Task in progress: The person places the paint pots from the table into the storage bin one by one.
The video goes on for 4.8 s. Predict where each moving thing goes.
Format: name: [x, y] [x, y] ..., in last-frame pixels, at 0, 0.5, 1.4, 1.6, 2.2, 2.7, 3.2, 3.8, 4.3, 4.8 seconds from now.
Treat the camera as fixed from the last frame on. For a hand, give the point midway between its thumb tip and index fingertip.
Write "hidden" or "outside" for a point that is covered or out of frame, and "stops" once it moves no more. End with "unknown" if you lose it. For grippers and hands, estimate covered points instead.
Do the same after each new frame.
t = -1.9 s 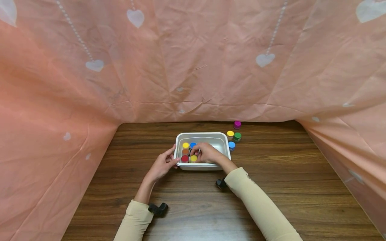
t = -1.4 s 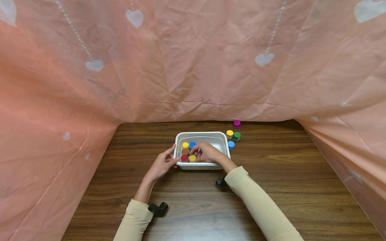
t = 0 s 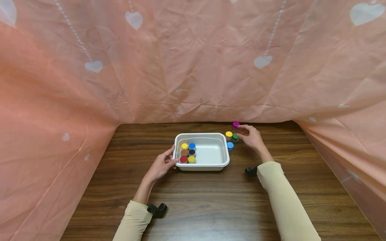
green paint pot: [235, 137] [236, 137] [237, 132] [234, 128] [227, 127] [221, 126] [220, 126] [215, 128] [210, 131] [205, 135]
right hand: [241, 130] [239, 135] [239, 131] [237, 127] [230, 126] [225, 128] [221, 126] [218, 128] [212, 131] [206, 135]

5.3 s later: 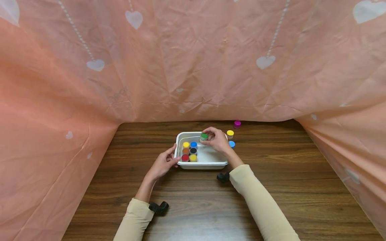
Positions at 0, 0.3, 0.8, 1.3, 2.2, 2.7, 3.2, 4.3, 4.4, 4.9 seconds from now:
green paint pot: [204, 137] [203, 140] [203, 143] [203, 145] stops
right hand: [205, 138] [205, 140] [204, 144] [205, 146] [205, 145] [205, 145] [208, 139] [234, 138] [234, 139] [231, 143]

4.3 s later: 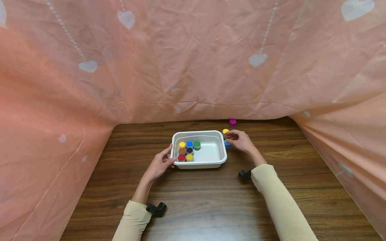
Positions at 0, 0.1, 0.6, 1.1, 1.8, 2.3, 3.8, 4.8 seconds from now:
light blue paint pot: [227, 143] [227, 143] [227, 143] [229, 142] [234, 134] [230, 132] [214, 132] [201, 138]
right hand: [229, 137] [229, 138] [227, 142] [229, 141] [235, 131] [232, 129] [216, 133] [204, 138]

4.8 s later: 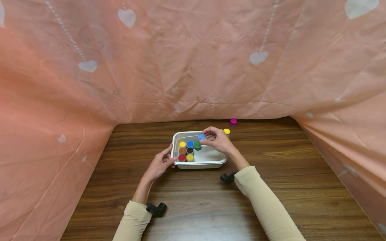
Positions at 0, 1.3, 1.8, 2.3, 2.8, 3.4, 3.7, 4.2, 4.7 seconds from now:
light blue paint pot: [201, 138] [198, 145] [198, 149] stops
right hand: [205, 137] [200, 146] [200, 150] [201, 152] [201, 153] [201, 152] [204, 144] [223, 124] [227, 131]

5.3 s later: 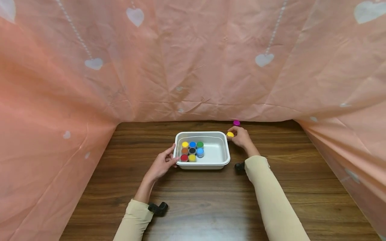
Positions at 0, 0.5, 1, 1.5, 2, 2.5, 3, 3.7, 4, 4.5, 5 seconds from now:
yellow paint pot: [230, 135] [231, 131] [230, 128] [225, 129] [218, 133] [212, 137] [206, 144] [202, 150] [201, 152] [200, 155] [201, 157]
right hand: [231, 135] [230, 129] [231, 128] [225, 130] [218, 133] [212, 136] [207, 145] [204, 151] [203, 153] [203, 157] [204, 158]

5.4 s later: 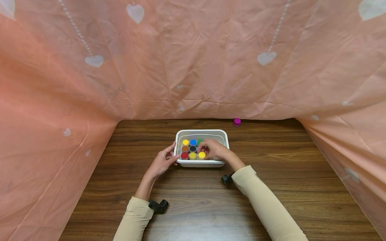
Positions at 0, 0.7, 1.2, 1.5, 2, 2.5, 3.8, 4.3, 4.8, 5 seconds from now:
magenta paint pot: [238, 122] [238, 122] [238, 122] [238, 122] [238, 122] [239, 125] [235, 126] [235, 125] [231, 126] [228, 128]
right hand: [205, 157] [205, 157] [208, 146] [223, 128] [237, 120] [239, 126] [235, 128] [236, 126] [231, 127] [228, 129]

